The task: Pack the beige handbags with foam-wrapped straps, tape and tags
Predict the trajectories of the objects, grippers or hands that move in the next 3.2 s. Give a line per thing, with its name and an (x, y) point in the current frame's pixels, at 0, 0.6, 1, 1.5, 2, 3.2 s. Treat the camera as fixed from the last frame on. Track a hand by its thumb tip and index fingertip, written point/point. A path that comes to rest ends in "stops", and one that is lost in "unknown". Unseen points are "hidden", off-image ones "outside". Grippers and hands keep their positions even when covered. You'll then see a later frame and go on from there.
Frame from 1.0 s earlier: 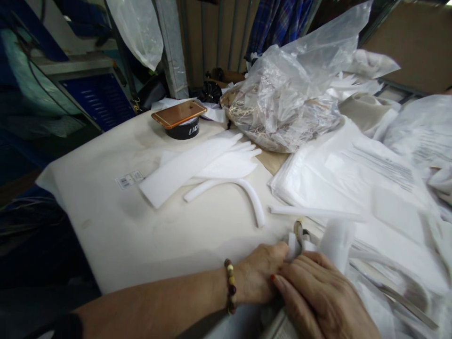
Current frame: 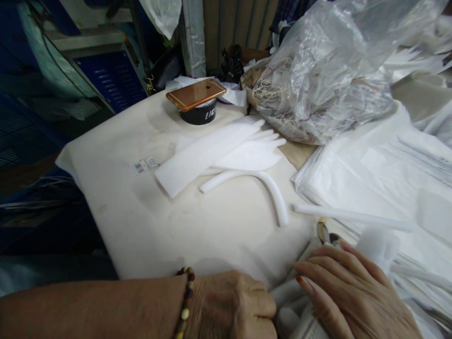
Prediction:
beige handbag with foam-wrapped straps: (314, 318) (312, 326) (309, 326) (304, 323) (302, 324) (285, 292)
white foam sheet: (281, 299) (281, 303) (282, 299) (284, 293) (298, 293) hidden
right hand: (313, 281)/(297, 283) (310, 280)/(307, 298) (318, 280)/(315, 302) (308, 276)/(309, 299) (311, 274)/(308, 297) (300, 265)/(304, 284)

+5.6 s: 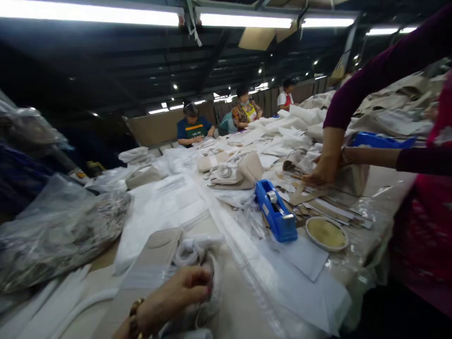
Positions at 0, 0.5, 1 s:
beige handbag with foam-wrapped straps: (166, 287) (177, 237) (151, 306)

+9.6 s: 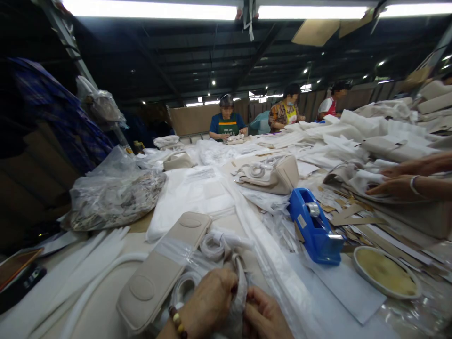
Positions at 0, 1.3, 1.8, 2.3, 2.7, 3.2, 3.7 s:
hang tag with thin string: (240, 301) (227, 289) (227, 288) (227, 287) (227, 287) (235, 293) (229, 281)
left hand: (228, 290)/(236, 304) (214, 291)/(225, 293) (220, 279)/(226, 280) (215, 292)/(226, 291) (214, 298)/(224, 299) (225, 293)/(230, 293) (228, 287)/(226, 289)
right hand: (236, 300)/(238, 307) (233, 293)/(226, 291) unknown

